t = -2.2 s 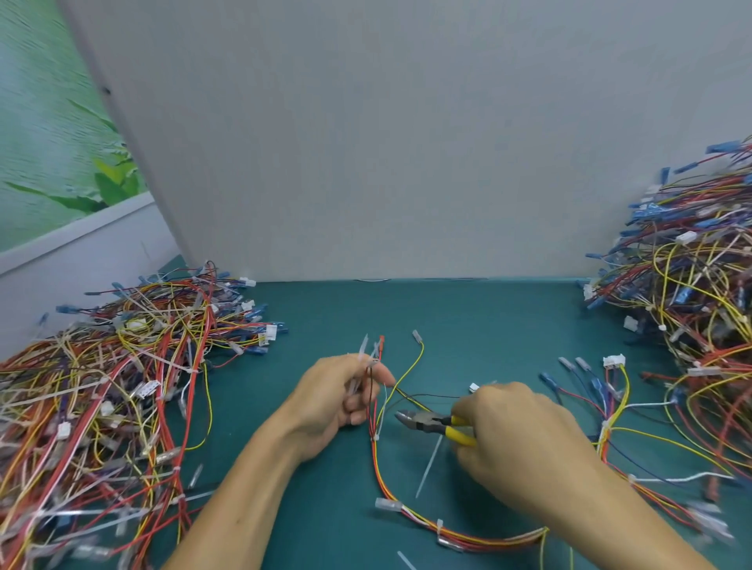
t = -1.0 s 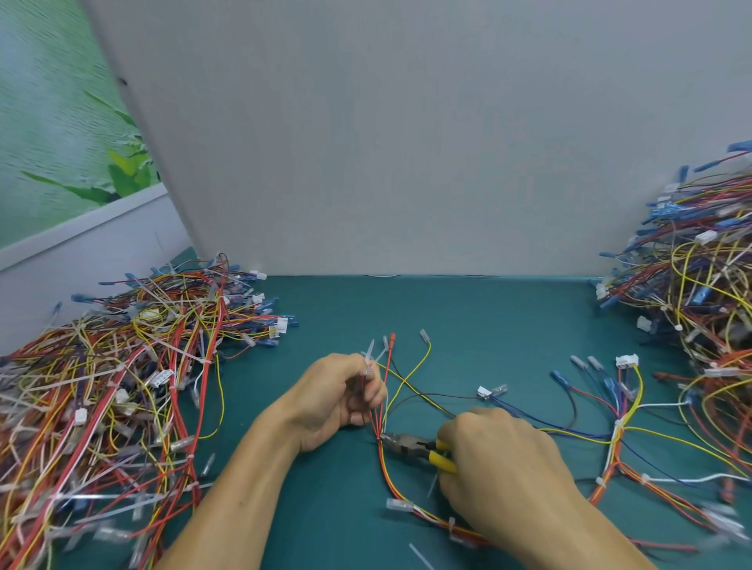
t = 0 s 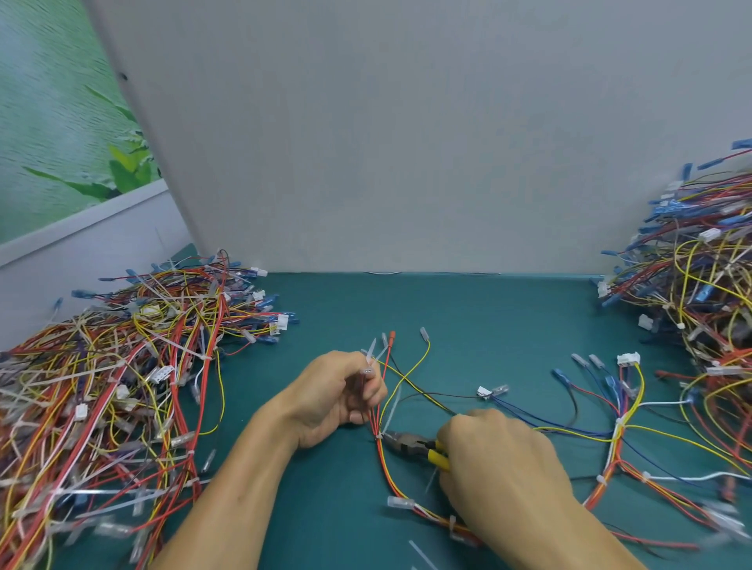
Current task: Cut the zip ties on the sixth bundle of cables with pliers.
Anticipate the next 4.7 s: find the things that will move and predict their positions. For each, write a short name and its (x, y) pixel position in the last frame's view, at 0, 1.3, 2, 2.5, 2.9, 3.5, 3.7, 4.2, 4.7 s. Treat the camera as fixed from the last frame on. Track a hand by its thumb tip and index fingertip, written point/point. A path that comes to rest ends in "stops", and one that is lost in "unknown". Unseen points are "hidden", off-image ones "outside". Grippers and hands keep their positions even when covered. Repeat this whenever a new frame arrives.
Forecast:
yellow-handled cutting pliers: (431, 452) (431, 446) (426, 444) (418, 443) (448, 429) (478, 407) (482, 401) (493, 382) (487, 388)
multicolored cable bundle: (470, 535) (471, 530) (438, 508) (431, 502) (499, 535) (499, 535) (499, 535) (490, 521) (484, 528)
bunch of white zip tie offcuts: (369, 362) (350, 424) (352, 427) (351, 424) (352, 367) (413, 292) (405, 332) (420, 386) (419, 386)
left hand: (376, 375)/(365, 395) (393, 412)/(397, 416) (392, 410)/(394, 415) (392, 409)/(394, 413) (392, 380)/(386, 379) (456, 305)/(466, 296) (427, 370)/(430, 355) (439, 412)/(455, 385) (449, 391)/(436, 412)
right hand: (446, 446)/(446, 445) (440, 432)/(441, 437) (444, 444)/(456, 451) (446, 444)/(432, 433) (476, 427)/(464, 429) (504, 412)/(502, 412) (503, 410)/(503, 408) (486, 412)/(481, 402) (483, 412)/(477, 405)

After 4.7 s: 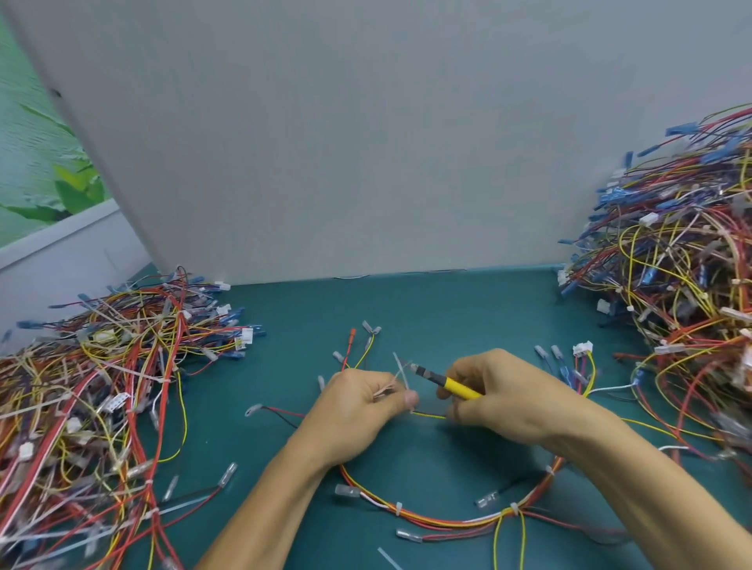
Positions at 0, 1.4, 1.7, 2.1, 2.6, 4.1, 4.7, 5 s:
yellow-handled cutting pliers: (451, 385) (458, 412) (458, 409) (457, 408) (458, 414) (550, 337) (609, 329) (631, 367)
multicolored cable bundle: (458, 524) (458, 524) (456, 523) (457, 524) (456, 525) (459, 439) (477, 426) (443, 437)
bunch of white zip tie offcuts: (385, 389) (395, 376) (389, 375) (388, 375) (383, 375) (475, 522) (440, 569) (440, 569)
left hand: (415, 391)/(404, 413) (405, 377)/(391, 409) (405, 375)/(407, 406) (405, 371)/(417, 403) (406, 371)/(415, 402) (489, 556)/(463, 547) (495, 455)/(488, 425) (451, 447)/(446, 424)
right hand: (448, 409)/(442, 403) (485, 398)/(481, 399) (488, 394)/(482, 395) (481, 394)/(477, 393) (481, 403)/(477, 403) (536, 358)/(535, 364) (602, 363)/(607, 359) (656, 400)/(654, 394)

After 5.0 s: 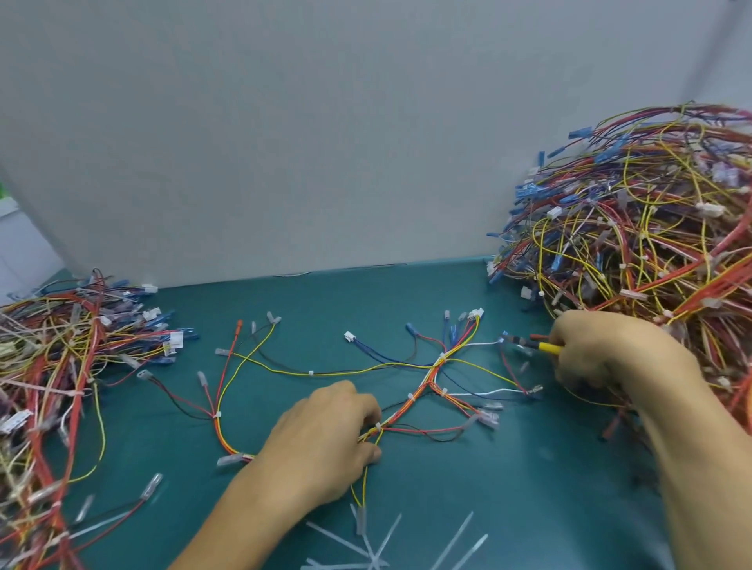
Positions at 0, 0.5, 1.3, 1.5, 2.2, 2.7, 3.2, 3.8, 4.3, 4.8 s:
yellow-handled cutting pliers: (544, 346) (426, 338) (450, 298) (453, 296) (451, 295) (457, 290) (458, 290) (473, 284) (468, 312) (435, 293)
multicolored cable bundle: (382, 425) (324, 433) (338, 391) (339, 387) (337, 377) (339, 370) (342, 372) (350, 379) (340, 361) (337, 338)
left hand: (384, 433)/(380, 412) (252, 365)/(208, 398) (263, 343)/(259, 344) (256, 337)/(252, 325) (256, 330)/(254, 311) (257, 328)/(256, 316) (260, 332)/(256, 321) (266, 345)/(251, 334) (237, 358)/(258, 320) (338, 354)/(358, 316)
right hand: (564, 373)/(563, 368) (425, 340)/(435, 344) (418, 311)/(433, 320) (406, 312)/(419, 298) (401, 307)/(407, 288) (408, 295)/(417, 284) (409, 296)/(418, 286) (428, 289)/(436, 286) (438, 280)/(439, 286) (388, 299)/(371, 280)

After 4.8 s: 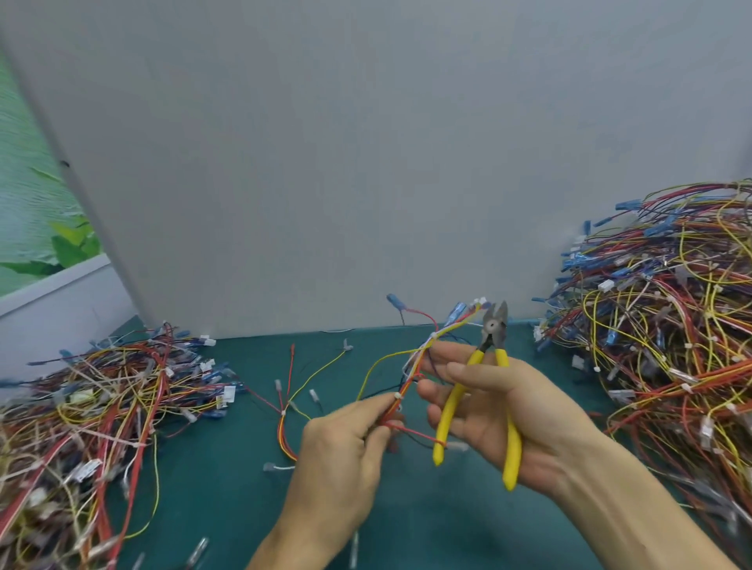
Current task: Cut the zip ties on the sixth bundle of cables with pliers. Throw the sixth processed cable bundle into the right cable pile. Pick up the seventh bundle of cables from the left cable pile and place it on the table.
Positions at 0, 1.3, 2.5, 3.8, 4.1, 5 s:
yellow-handled cutting pliers: (486, 370) (451, 394) outside (464, 457) (459, 458) (457, 462)
multicolored cable bundle: (388, 411) (402, 436) outside hidden hidden hidden
multicolored cable bundle: hidden hidden hidden (138, 448) (138, 448) (180, 404)
left hand: (387, 426)/(409, 391) (419, 438)/(434, 414) (399, 453)/(409, 448) (388, 442)/(381, 421) (337, 410)/(326, 393) (197, 366)/(181, 400)
right hand: (439, 375)/(421, 352) (408, 381)/(417, 420) outside (429, 458)/(452, 434) (424, 467)/(451, 445) (446, 479)/(469, 466)

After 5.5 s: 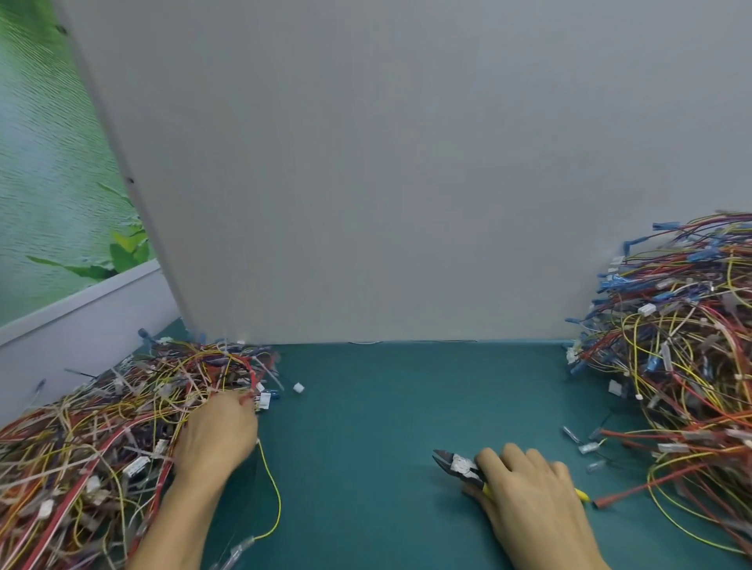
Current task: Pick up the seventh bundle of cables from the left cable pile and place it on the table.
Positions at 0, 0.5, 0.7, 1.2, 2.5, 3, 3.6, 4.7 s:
yellow-handled cutting pliers: (484, 482) (483, 480) (483, 481) (495, 455) (443, 404) (454, 405) (469, 398) (486, 398)
multicolored cable bundle: (244, 405) (265, 364) (331, 419) (390, 435) (418, 469) (421, 473) (418, 464) (437, 479)
left hand: (245, 396)/(246, 398) (257, 333)/(264, 334) (338, 395)/(334, 415) (396, 435)/(388, 446) (356, 379)/(353, 394) (344, 357)/(349, 358) (327, 365)/(345, 349) (300, 369)/(307, 360)
right hand: (473, 492)/(496, 487) (471, 516)/(493, 494) (473, 523)/(495, 500) (466, 436)/(495, 457) (414, 413)/(424, 413) (425, 407)/(428, 415) (436, 397)/(435, 402) (456, 403)/(449, 398)

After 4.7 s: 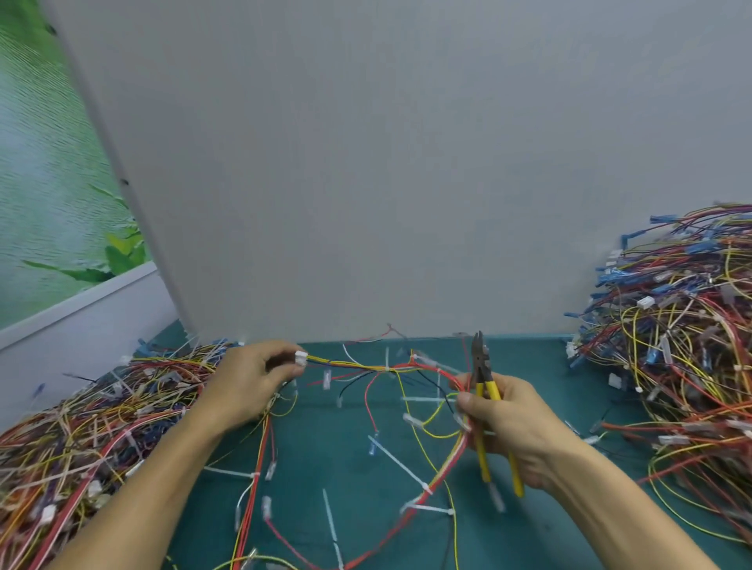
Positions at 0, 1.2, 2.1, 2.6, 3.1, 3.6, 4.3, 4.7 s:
yellow-handled cutting pliers: (486, 394) (477, 319) (585, 316) (624, 303) (597, 327) (586, 294) (628, 289) (619, 239)
multicolored cable bundle: (439, 476) (498, 489) (435, 380) (464, 362) (451, 376) (437, 405) (445, 388) (429, 324)
left hand: (299, 368)/(307, 359) (359, 291)/(354, 269) (292, 437)/(294, 441) (227, 454)/(232, 455) (223, 469)/(228, 463) (235, 545)/outside (368, 388)/(374, 382) (332, 264)/(340, 263)
right hand: (456, 399)/(449, 395) (449, 337)/(458, 339) (583, 277)/(585, 274) (634, 258)/(626, 257) (600, 280)/(606, 283) (545, 298)/(545, 305) (574, 288)/(577, 301) (561, 229)/(562, 232)

